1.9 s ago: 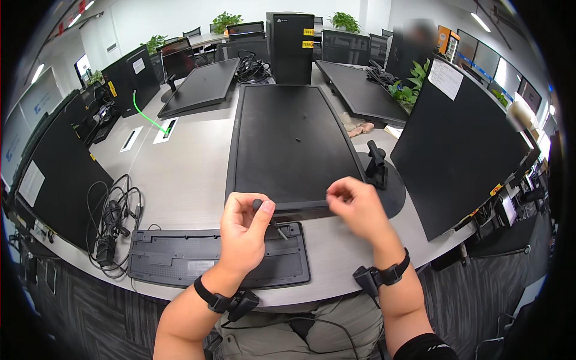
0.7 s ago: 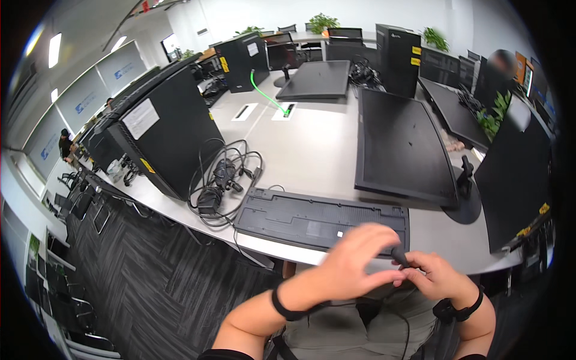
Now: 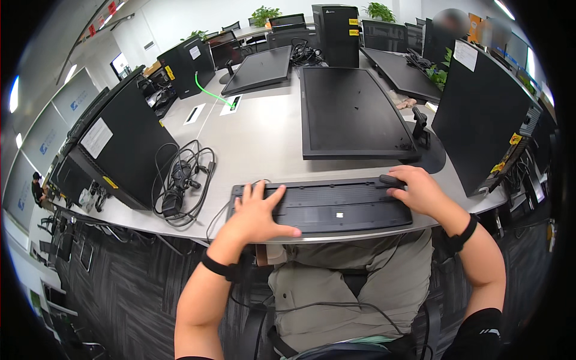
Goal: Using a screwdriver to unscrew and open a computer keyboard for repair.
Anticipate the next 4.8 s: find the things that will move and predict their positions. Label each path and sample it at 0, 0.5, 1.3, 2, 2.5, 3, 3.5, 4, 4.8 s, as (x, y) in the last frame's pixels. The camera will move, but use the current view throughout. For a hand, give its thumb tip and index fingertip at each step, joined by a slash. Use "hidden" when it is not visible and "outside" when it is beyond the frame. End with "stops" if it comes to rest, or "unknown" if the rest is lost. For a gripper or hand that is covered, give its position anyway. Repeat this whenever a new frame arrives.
black keyboard: (324, 206) (335, 206) (335, 210) (338, 210) (337, 209) (340, 208) (344, 205) (347, 201) (340, 212)
black-handled screwdriver: (394, 182) (403, 178) (431, 187) (429, 211) (430, 222) (432, 222) (439, 212) (444, 203) (442, 212)
left hand: (297, 237)/(279, 189) (269, 197)/(267, 185) (254, 192)/(255, 180) (316, 240)/(323, 197) (340, 239)/(342, 187) (338, 236)/(340, 180) (340, 225)/(334, 180) (340, 219)/(330, 179) (339, 240)/(339, 179)
right hand: (390, 192)/(390, 181) (406, 181)/(401, 175) (428, 192)/(426, 181) (423, 218)/(427, 209) (417, 226)/(419, 218) (417, 228)/(421, 231) (424, 217)/(426, 217) (430, 206)/(428, 207) (427, 215)/(425, 218)

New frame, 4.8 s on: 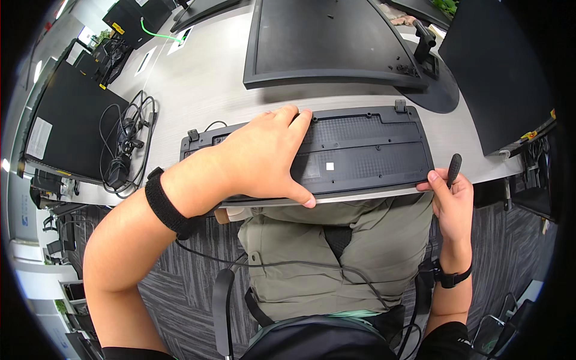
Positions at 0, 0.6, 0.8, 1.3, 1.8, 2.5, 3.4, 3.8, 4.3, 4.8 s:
black keyboard: (311, 157) (313, 154) (313, 160) (311, 163) (311, 170) (314, 158) (312, 160) (305, 167) (302, 172) (300, 170)
black-handled screwdriver: (454, 171) (445, 172) (439, 189) (401, 188) (390, 205) (398, 183) (405, 168) (405, 170) (410, 175) (425, 214)
left hand: (305, 203)/(303, 112) (307, 194)/(300, 113) (303, 196)/(298, 116) (304, 195)/(288, 124) (295, 203)/(296, 133) (330, 198)/(315, 138) (349, 171)/(313, 134) (350, 168)/(308, 134) (358, 165)/(312, 142) (355, 163)/(318, 143)
right hand: (433, 171)/(429, 173) (422, 177)/(428, 169) (409, 196)/(415, 187) (364, 193)/(366, 206) (344, 209)/(359, 237) (346, 186)/(354, 167) (365, 161)/(366, 171) (369, 164)/(371, 180) (376, 172)/(370, 165) (372, 176)/(400, 172)

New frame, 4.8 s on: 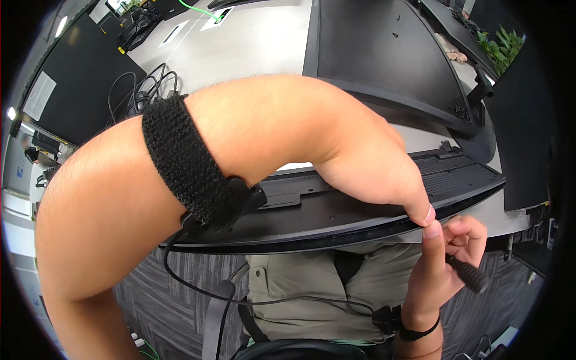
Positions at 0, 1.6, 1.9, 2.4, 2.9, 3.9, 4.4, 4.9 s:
black keyboard: (351, 202) (360, 218) (358, 221) (355, 219) (353, 216) (361, 206) (356, 205) (367, 208)
black-handled screwdriver: (465, 271) (430, 289) (434, 290) (438, 289) (443, 280) (451, 267) (450, 270) (464, 278)
left hand: (423, 214)/(371, 173) (410, 217)/(333, 189) (427, 227)/(366, 195) (441, 232)/(381, 197) (421, 221)/(364, 185) (422, 232)/(362, 191) (424, 232)/(363, 190) (395, 251)/(361, 178)
right hand: (424, 224)/(450, 225) (424, 243)/(432, 238) (427, 241)/(434, 236) (430, 242)/(435, 234) (440, 238)/(444, 225) (448, 229)/(449, 216) (441, 230)/(443, 219) (430, 258)/(441, 247)

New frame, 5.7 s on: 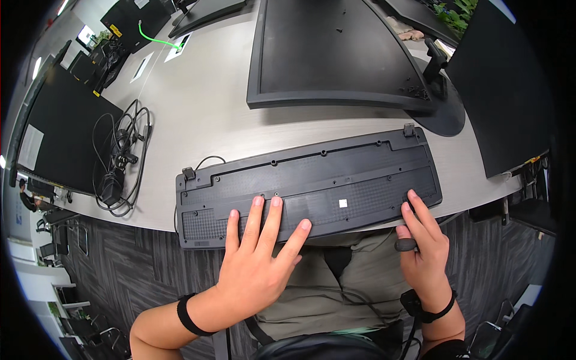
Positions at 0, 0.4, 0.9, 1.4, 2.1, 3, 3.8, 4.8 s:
black keyboard: (311, 191) (311, 188) (307, 190) (309, 189) (310, 189) (326, 185) (327, 196) (326, 180)
black-handled screwdriver: (407, 245) (419, 239) (440, 227) (450, 214) (447, 218) (404, 244) (412, 257) (407, 229)
left hand: (290, 261)/(306, 224) (281, 259)/(287, 218) (228, 251)/(218, 219) (274, 259)/(271, 223) (284, 241)/(284, 220) (237, 219)/(231, 202) (252, 239)/(230, 207) (264, 228)/(239, 197)
right hand: (400, 227)/(404, 207) (415, 219)/(424, 194) (434, 212)/(441, 187) (439, 203)/(442, 189) (433, 207)/(440, 192) (390, 225)/(396, 210) (380, 239)/(393, 218) (386, 219)/(396, 205)

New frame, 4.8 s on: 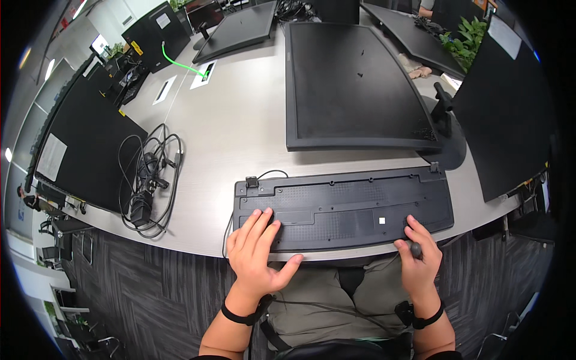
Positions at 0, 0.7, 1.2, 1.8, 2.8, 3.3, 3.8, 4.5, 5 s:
black keyboard: (349, 211) (355, 205) (331, 190) (337, 188) (341, 189) stops
black-handled screwdriver: (416, 250) (474, 177) (428, 113) (410, 122) (427, 196) (426, 204) stops
left hand: (297, 252)/(276, 226) (339, 269)/(331, 225) (335, 241)/(320, 202) (350, 231)/(343, 173) (366, 183)/(361, 181) (369, 185)/(363, 182) unknown
right hand: (398, 242)/(407, 230) (464, 181)/(462, 176) (422, 127)/(422, 129) (410, 134)/(414, 134) (430, 202)/(425, 194) (431, 209)/(425, 200) (431, 211)/(427, 203) (433, 217)/(432, 201) (432, 217)/(432, 201)

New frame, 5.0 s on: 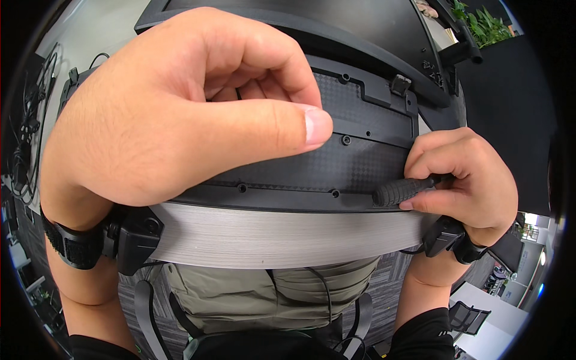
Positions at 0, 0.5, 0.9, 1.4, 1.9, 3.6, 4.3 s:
black-handled screwdriver: (407, 188) (407, 187) (467, 125) (459, 167) (449, 158) (454, 160) (467, 170)
left hand: (311, 127)/(308, 116) (309, 128)/(307, 118) (304, 138)/(295, 122) (301, 137)/(290, 124) (299, 135)/(290, 122) (300, 137)/(291, 123) (304, 139)/(289, 124)
right hand: (412, 213)/(420, 187) (408, 212)/(412, 185) (484, 150)/(426, 109) (460, 197)/(438, 148) (447, 190)/(425, 146) (451, 194)/(426, 149) (459, 202)/(449, 155)

